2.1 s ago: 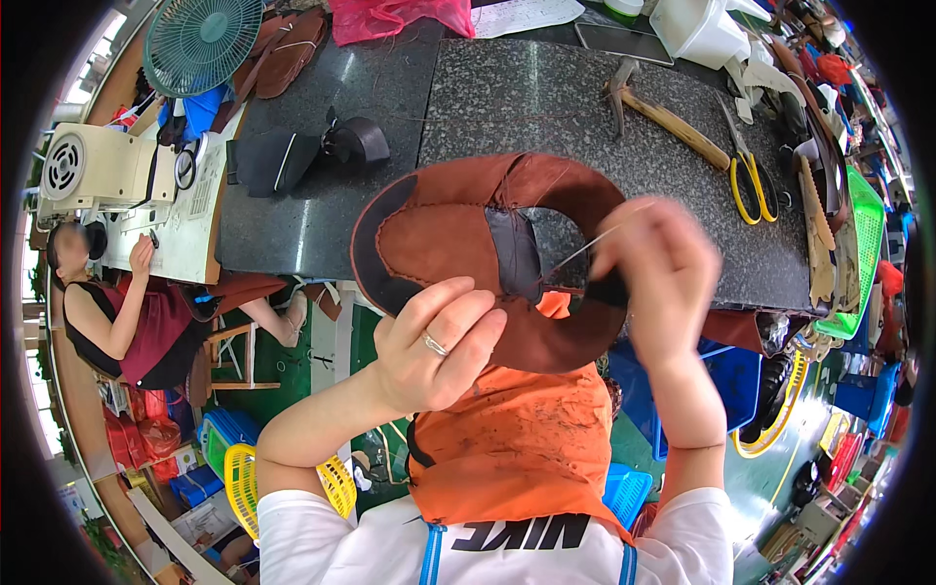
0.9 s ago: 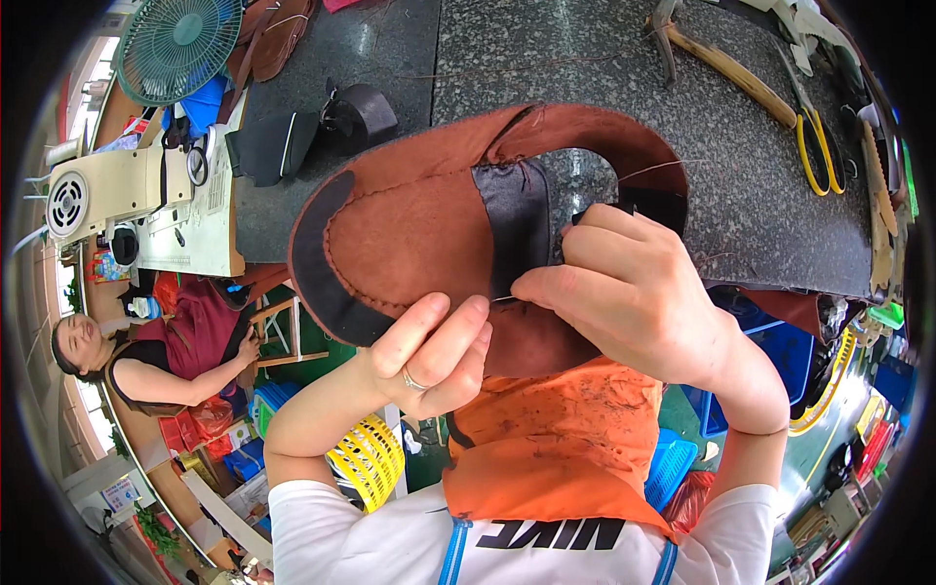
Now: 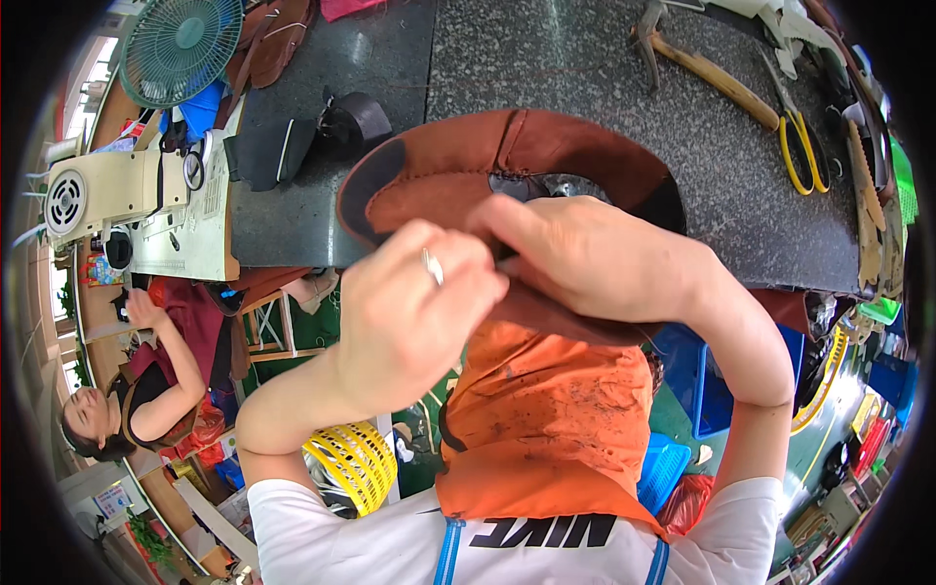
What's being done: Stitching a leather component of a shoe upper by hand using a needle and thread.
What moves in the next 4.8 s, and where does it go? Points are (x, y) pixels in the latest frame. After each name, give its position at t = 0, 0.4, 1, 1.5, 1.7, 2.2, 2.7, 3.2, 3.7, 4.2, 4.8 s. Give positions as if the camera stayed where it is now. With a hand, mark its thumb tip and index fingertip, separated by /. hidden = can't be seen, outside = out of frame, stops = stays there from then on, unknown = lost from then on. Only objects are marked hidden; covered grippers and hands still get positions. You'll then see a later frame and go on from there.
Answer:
brown leather shoe upper: (509, 205) (488, 128) (540, 182) (549, 199) (560, 221) (565, 243) (567, 237) (567, 246) (570, 249) (570, 249) (552, 223)
left hand: (470, 300)/(484, 286) (432, 142)/(443, 119) (477, 186)/(487, 170) (488, 204)/(503, 192) (501, 210)/(516, 197) (516, 234)/(530, 212) (518, 245)/(536, 218) (527, 259)/(545, 237) (536, 284)/(547, 257) (533, 262)/(549, 250) (527, 248)/(541, 234)
right hand: (519, 261)/(508, 229) (674, 126)/(693, 81) (622, 186)/(646, 159) (643, 286)/(649, 251) (675, 308)/(655, 278) (648, 358)/(646, 325) (629, 257)/(622, 233) (612, 267)/(618, 237) (598, 278)/(610, 259) (596, 267)/(620, 246) (586, 313)/(595, 297)

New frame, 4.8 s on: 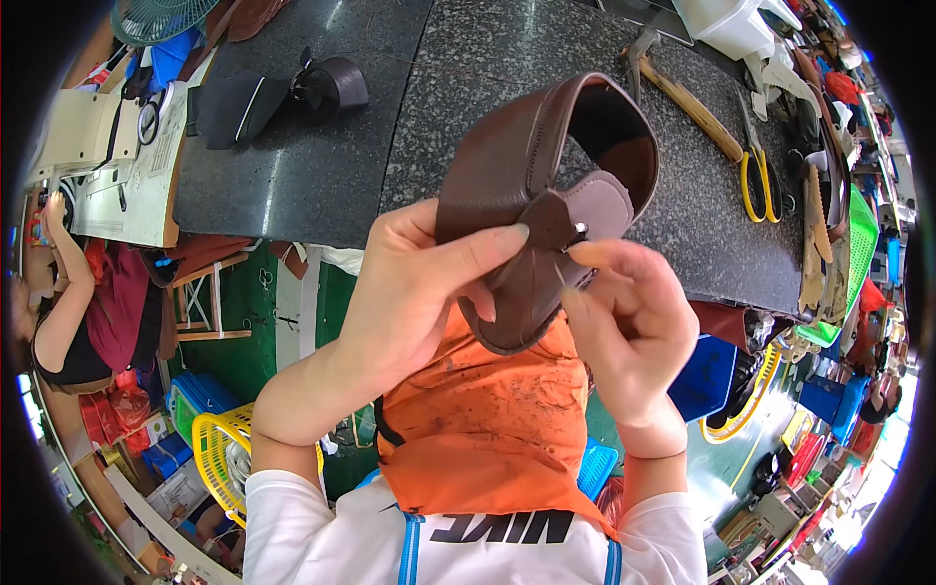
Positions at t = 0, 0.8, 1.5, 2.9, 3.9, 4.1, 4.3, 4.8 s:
brown leather shoe upper: (538, 212) (577, 162) (506, 152) (505, 169) (458, 266) (486, 239) (468, 240) (466, 242)
sewing needle with thread: (560, 276) (555, 303) (487, 249) hidden hidden hidden (605, 265) (514, 308)
left hand: (512, 233)/(523, 221) (507, 302)/(504, 244) (464, 248)/(464, 209) (503, 283)/(509, 275) (429, 334)/(446, 317) (453, 312)/(470, 294) (453, 325)/(467, 311) (455, 343)/(474, 328)
right hand: (562, 304)/(575, 289) (546, 324)/(585, 323) (475, 272)/(497, 271) (703, 309)/(755, 290) (723, 284)/(721, 265) (845, 171)/(846, 165) (657, 248)/(661, 233) (562, 318)/(558, 296)

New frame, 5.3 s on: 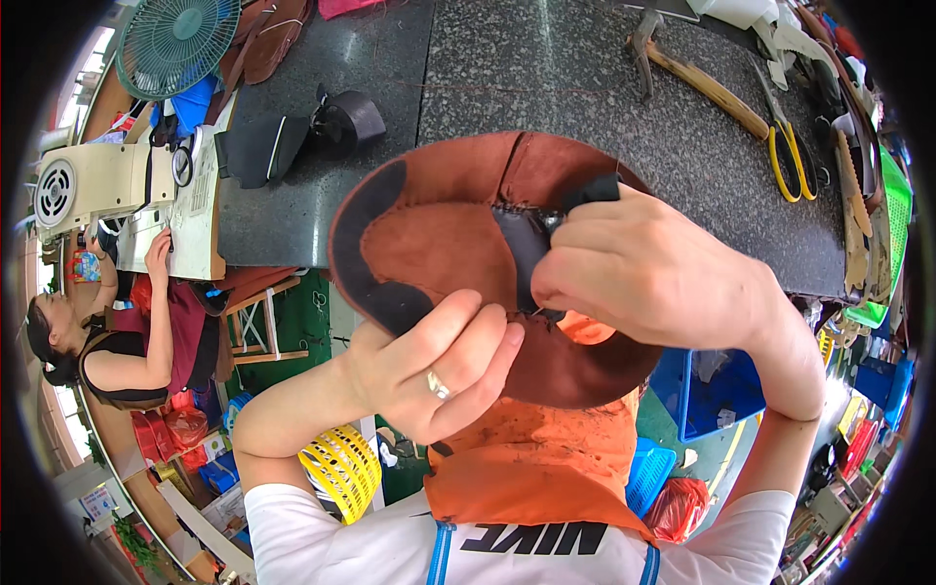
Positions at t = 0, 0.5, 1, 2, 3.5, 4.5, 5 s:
brown leather shoe upper: (490, 263) (468, 266) (473, 277) (641, 316) (635, 342) (627, 329) (644, 325)
sewing needle with thread: (535, 310) (522, 328) (528, 341) hidden hidden hidden hidden
left hand: (475, 350)/(498, 333) (465, 372)/(483, 355) (470, 375)/(491, 363) (542, 317)/(556, 293) (559, 359)/(556, 328) (515, 344)/(520, 312) (516, 339)/(514, 307)
right hand: (581, 318)/(565, 299) (586, 333)/(556, 308) (600, 346)/(563, 319) (589, 345)/(576, 318) (618, 362)/(603, 302) (580, 336)/(561, 283) (671, 311)/(640, 270)

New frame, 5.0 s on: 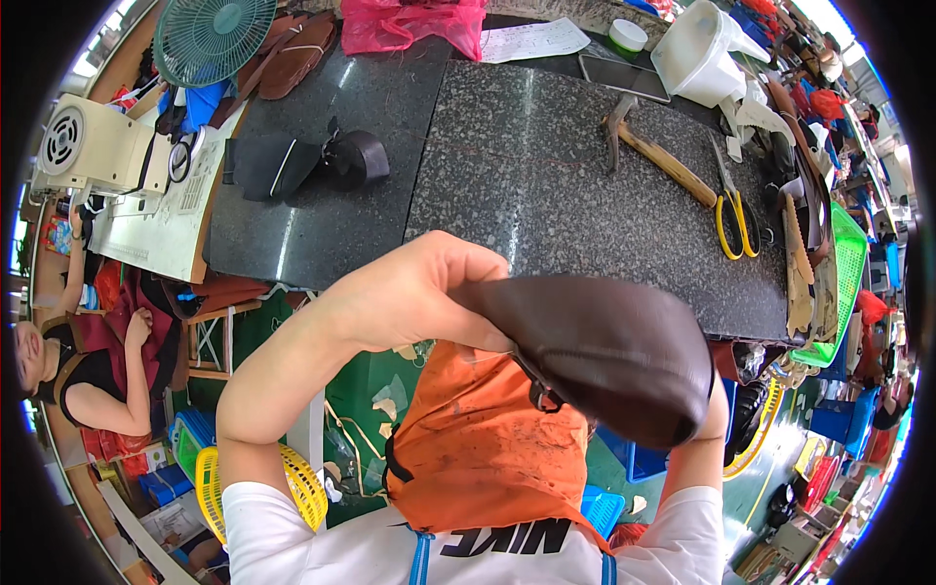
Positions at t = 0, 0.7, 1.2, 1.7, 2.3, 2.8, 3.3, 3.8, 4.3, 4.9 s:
brown leather shoe upper: (600, 351) (507, 218) (534, 223) (517, 220) (512, 212) (519, 221) (522, 210) (527, 212) (523, 199) (562, 205)
sewing needle with thread: hidden (490, 245) (505, 256) (520, 266) (519, 278) (518, 288) (524, 290) (540, 317) (542, 323) (545, 341)
left hand: (498, 356)/(499, 330) (475, 250)/(486, 236) (484, 237)/(496, 220) (482, 254)/(497, 239) (491, 272)/(500, 247) (484, 274)/(495, 251) (500, 283)/(502, 256) (501, 306)/(510, 276) (508, 322)/(513, 275) (513, 334)/(522, 288)
right hand: (621, 342)/(597, 311) (519, 277)/(504, 245) (492, 370)/(478, 361) (530, 285)/(552, 276) (528, 302)/(541, 290) (533, 312)/(544, 301) (524, 312)/(545, 305) (540, 334)/(572, 337) (535, 333)/(565, 341) (536, 342)/(555, 373)

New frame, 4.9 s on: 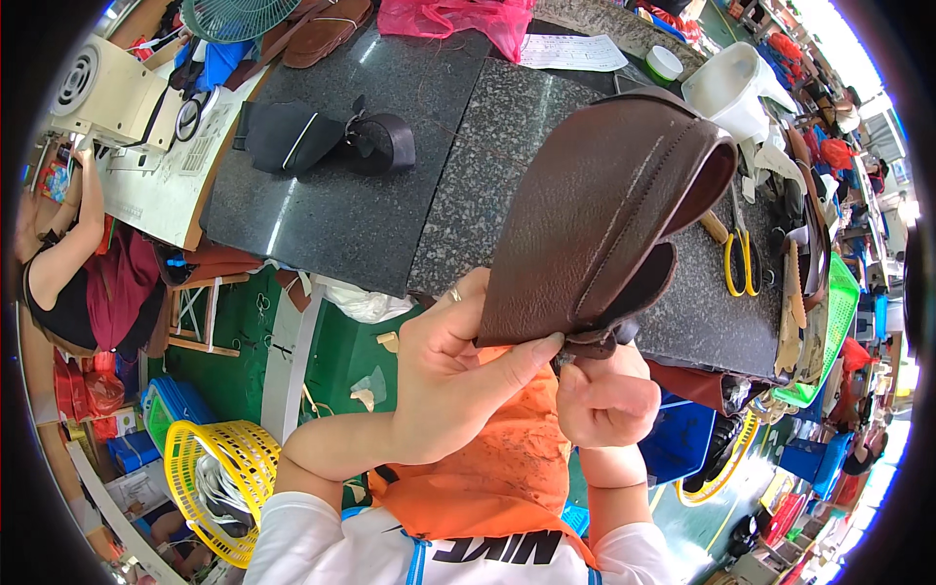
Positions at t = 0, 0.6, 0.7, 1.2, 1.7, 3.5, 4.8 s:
brown leather shoe upper: (603, 227) (558, 214) (558, 218) (561, 212) (581, 217) (464, 300) (503, 313)
left hand: (538, 350)/(552, 305) (526, 315)/(538, 282) (527, 314)/(538, 281) (537, 336)/(539, 296) (547, 346)/(550, 300) (451, 368)/(466, 356) (478, 377)/(504, 372)
right hand: (553, 358)/(571, 391) (558, 347)/(568, 322) (560, 349)/(569, 324) (566, 349)/(574, 332) (572, 350)/(583, 336) (773, 301)/(781, 299) (560, 371)/(546, 348)

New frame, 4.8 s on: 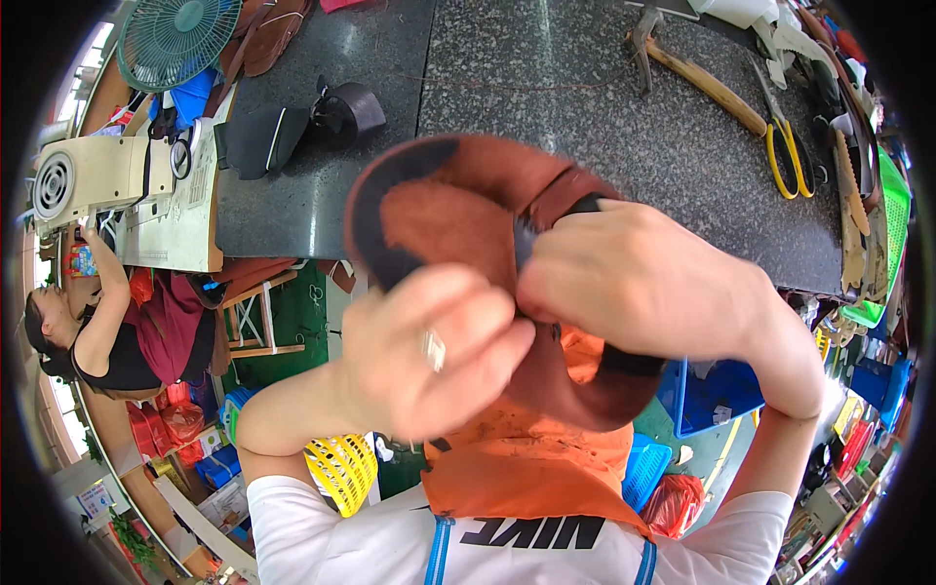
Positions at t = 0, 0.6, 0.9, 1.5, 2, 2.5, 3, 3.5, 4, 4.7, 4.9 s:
brown leather shoe upper: (497, 263) (561, 222) (523, 204) (547, 174) (558, 143) (604, 109) (632, 152) (497, 227) (445, 245) (462, 278) (468, 275)
sewing needle with thread: hidden hidden hidden hidden (562, 254) (581, 307) (562, 296) (547, 286) (537, 312) (522, 349) (522, 342)
left hand: (482, 340)/(504, 333) (505, 227)/(513, 204) (504, 210)/(518, 189) (525, 237)/(527, 208) (521, 255)/(515, 210) (539, 298)/(545, 234) (543, 326)/(543, 290) (522, 317)/(529, 308) (457, 337)/(467, 331) (462, 371)/(489, 374) (469, 366)/(498, 365)
right hand: (580, 321)/(556, 296) (725, 137)/(692, 91) (585, 249)/(563, 219) (613, 351)/(611, 345) (571, 284)/(609, 269) (567, 307)/(610, 331) (592, 326)/(630, 345) (576, 298)/(573, 279) (890, 197)/(885, 189) (605, 365)/(567, 329) (600, 369)/(571, 336)

